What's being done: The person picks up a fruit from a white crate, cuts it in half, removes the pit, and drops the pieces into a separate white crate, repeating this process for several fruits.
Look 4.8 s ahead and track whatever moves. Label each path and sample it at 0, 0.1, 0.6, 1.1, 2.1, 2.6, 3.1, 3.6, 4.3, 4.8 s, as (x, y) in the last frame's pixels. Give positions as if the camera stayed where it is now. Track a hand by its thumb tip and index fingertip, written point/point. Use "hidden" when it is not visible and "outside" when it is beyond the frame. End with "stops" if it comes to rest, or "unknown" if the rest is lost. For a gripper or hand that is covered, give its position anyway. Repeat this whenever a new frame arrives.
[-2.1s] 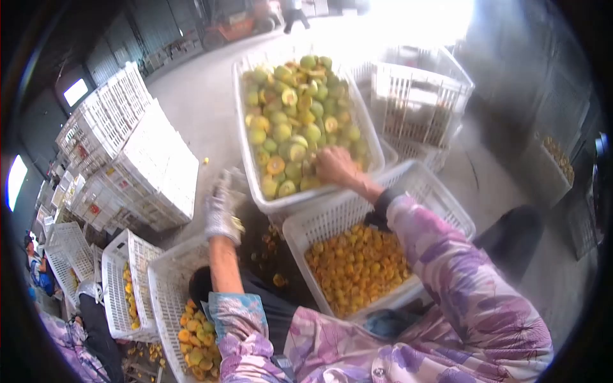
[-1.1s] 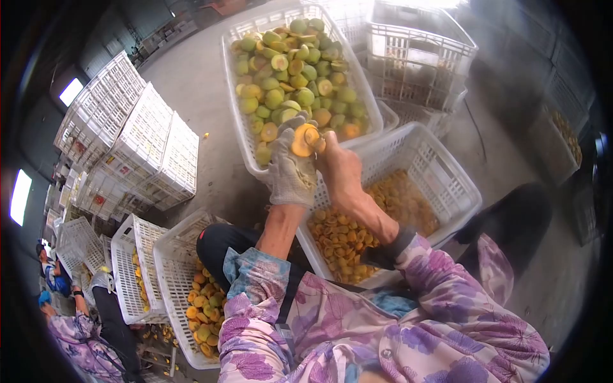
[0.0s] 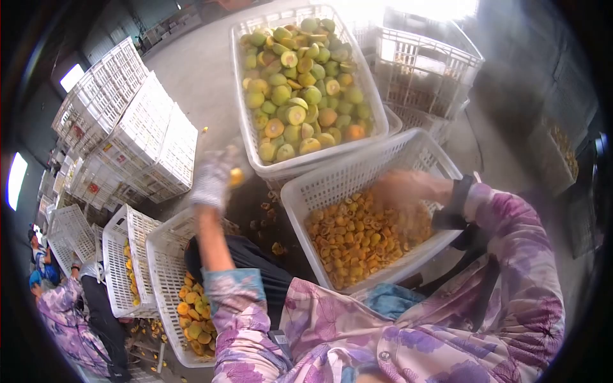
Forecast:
small metal pitting knife: (330, 150) (330, 150) (300, 103) (310, 129) (294, 146) (296, 154) (297, 155) (287, 157) (310, 152) (299, 139)
green peach half with pale flesh: hidden hidden (297, 111) (273, 137) (285, 143) (286, 152) (286, 152) (276, 150) (296, 150) (282, 139)
left hand: (239, 170)/(235, 156) (203, 164)/(199, 180) (248, 128)/(253, 126) (254, 126)/(266, 118) (264, 128)/(280, 123) (265, 130)/(283, 133) (261, 133)/(278, 138) (253, 137)/(262, 144) (282, 135)/(295, 133) (272, 137)/(276, 132)
right hand: (380, 197)/(372, 194) (339, 156)/(334, 152) (304, 113)/(299, 106) (295, 141)/(294, 143) (296, 156)/(299, 149) (312, 163)/(306, 149) (308, 165)/(306, 152) (298, 171)/(292, 152) (307, 164)/(304, 156) (292, 145)/(290, 145)

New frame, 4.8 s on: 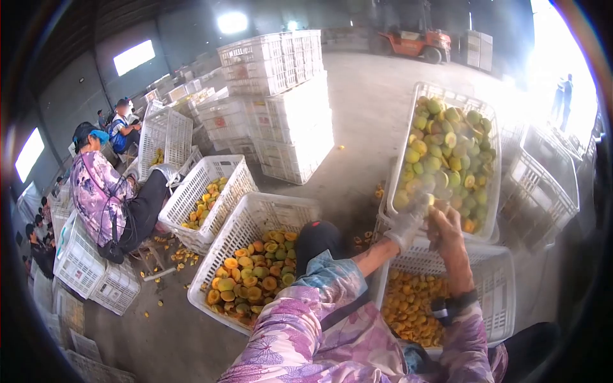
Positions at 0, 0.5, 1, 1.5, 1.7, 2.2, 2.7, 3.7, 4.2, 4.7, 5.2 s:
small metal pitting knife: (440, 207) (417, 211) hidden hidden hidden hidden (425, 231) (466, 231) (478, 230) (465, 225) (464, 221)
green peach half with pale flesh: (427, 200) (402, 194) (418, 206) (392, 208) (391, 203) (407, 215) (429, 226) (474, 219) (483, 219) (477, 213) (458, 209)
left hand: (423, 195)/(424, 192) (393, 181)/(409, 183) (406, 194)/(416, 196) (380, 192)/(391, 196) (372, 188)/(383, 187) (401, 196)/(409, 205) (437, 232)/(436, 213) (480, 216)/(474, 212) (487, 199)/(481, 211) (486, 199)/(478, 204) (450, 177)/(460, 193)
right hand: (434, 208)/(430, 208) (419, 224)/(424, 214) (418, 219)/(417, 215) (405, 214)/(396, 223) (404, 212)/(396, 208) (403, 240)/(403, 231) (427, 245)/(428, 229) (464, 239)/(468, 232) (477, 238)/(476, 228) (461, 241)/(469, 225) (457, 230)/(469, 220)

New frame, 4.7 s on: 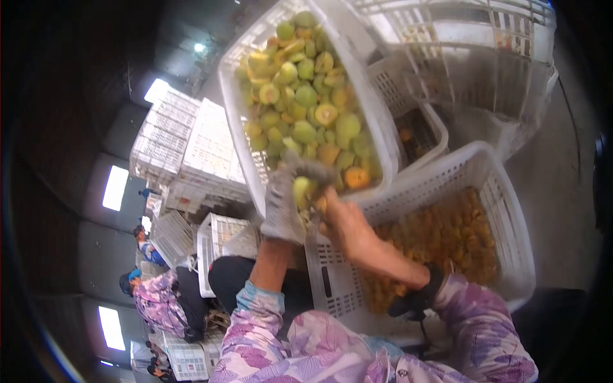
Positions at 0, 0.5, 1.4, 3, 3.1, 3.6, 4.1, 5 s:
small metal pitting knife: (319, 203) (298, 211) (266, 240) (269, 273) (285, 286) (309, 295) (290, 266) (256, 211)
green peach half with pale flesh: (304, 192) (275, 209) (246, 244) (240, 274) (246, 289) (262, 303) (195, 244) hidden
left hand: (302, 164)/(312, 168) (241, 182)/(254, 198) (216, 212)/(231, 234) (208, 238)/(232, 259) (218, 250)/(236, 271) (235, 273)/(268, 293) (176, 234)/(183, 227) (252, 203)/(257, 191)
right hand: (327, 225)/(327, 197) (303, 223)/(299, 209) (283, 256)/(267, 243) (269, 282)/(276, 279) (285, 304)/(293, 299) (304, 303)/(307, 289) (373, 278)/(382, 276) (256, 222)/(254, 200)

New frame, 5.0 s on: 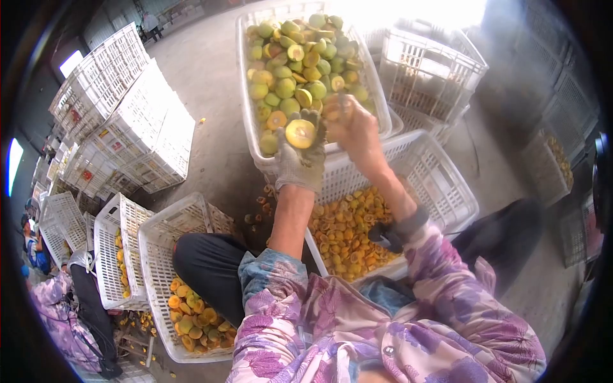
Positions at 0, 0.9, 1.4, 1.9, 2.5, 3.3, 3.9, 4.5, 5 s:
small metal pitting knife: (334, 110) (322, 142) (347, 151) (351, 161) (339, 134) (328, 110) (324, 137) (346, 130) (338, 151)
yellow-fleshed peach half: (301, 133) (310, 137) (338, 148) (341, 151) (304, 159) hidden hidden hidden hidden
yellow-fleshed peach half: hidden hidden hidden hidden hidden (320, 129) (303, 133) (339, 128) (333, 149)
peach pit with yellow pulp: hidden hidden hidden hidden hidden hidden (303, 135) (340, 127) (335, 147)
left hand: (280, 125)/(298, 111) (282, 112)/(313, 118) (313, 113)/(340, 133) (304, 121)/(333, 132) (300, 144)/(296, 145) (234, 141)/(248, 128) (277, 123)/(298, 115) (314, 124)/(330, 113) (303, 123)/(328, 129)
right hand: (328, 122)/(332, 102) (326, 161)/(328, 146) (358, 167)/(354, 162) (368, 190)/(363, 180) (396, 212)/(395, 203) (322, 125)/(323, 120) (330, 151)/(336, 138) (354, 146)/(356, 140) (348, 161)/(348, 148)

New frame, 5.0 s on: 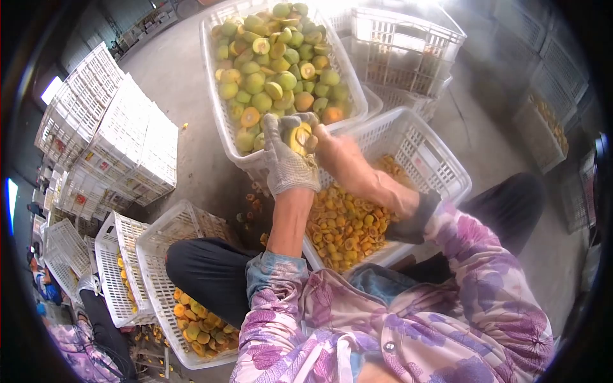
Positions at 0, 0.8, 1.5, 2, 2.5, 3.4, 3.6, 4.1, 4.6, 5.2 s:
small metal pitting knife: (309, 141) (319, 139) (323, 142) (339, 129) (333, 151) (301, 149) (294, 149) (244, 137) (336, 37) (546, 69)
yellow-fleshed peach half: (301, 140) (300, 133) (303, 134) (320, 122) (322, 146) (201, 159) (138, 234) hidden hidden hidden
green-skinned yellow peach half: hidden hidden hidden hidden hidden hidden hidden (251, 144) (331, 42) (534, 71)
peach pit with yellow pulp: (303, 138) (304, 133) (307, 132) (325, 121) (326, 147) (291, 148) (284, 148) (235, 133) hidden hidden
left hand: (267, 118)/(293, 120) (271, 114)/(303, 112) (267, 109)/(297, 119) (291, 99)/(324, 101) (296, 123)/(319, 124) (185, 157)/(195, 137) (137, 234)/(135, 187) (207, 160)/(212, 147) (228, 145)/(236, 135) (227, 138)/(236, 124)
right hand: (321, 150)/(319, 137) (327, 164)/(325, 158) (321, 158)/(319, 149) (343, 154)/(345, 156) (349, 166)/(344, 157) (385, 202)/(376, 187) (300, 162)/(304, 159) (250, 140)/(249, 135) (344, 45)/(336, 36) (579, 116)/(579, 110)

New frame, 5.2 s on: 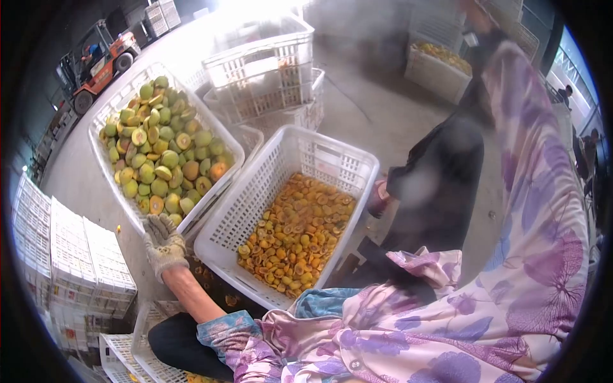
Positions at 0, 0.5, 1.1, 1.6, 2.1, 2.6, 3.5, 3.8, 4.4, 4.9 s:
small metal pitting knife: (379, 16) (545, 33) (191, 75) (199, 203) (222, 202) (243, 190) (220, 204) (223, 208) (232, 223) hidden
green-skinned yellow peach half: (367, 27) (527, 34) (191, 130) (170, 229) (188, 227) (206, 224) (205, 210) (211, 211) (220, 221) (117, 293)
peach pit with yellow pulp: hidden hidden (185, 62) (192, 190) (215, 193) hidden hidden hidden hidden hidden
left hand: (145, 233)/(146, 218) (132, 233)/(130, 219) (157, 197)/(177, 172) (143, 233)/(148, 214) (212, 200)/(214, 188) (188, 202)/(197, 195) (180, 206)/(192, 195) (184, 207)/(197, 198) (186, 198)/(219, 206) (108, 306)/(101, 279)
right hand: (457, 34)/(456, 29) (491, 28)/(485, 21) (206, 122)/(203, 112) (200, 208)/(202, 201) (227, 219)/(237, 228) (243, 199)/(242, 199) (240, 217)/(226, 199) (241, 221)/(225, 199) (238, 230)/(242, 229) (256, 202)/(256, 197)

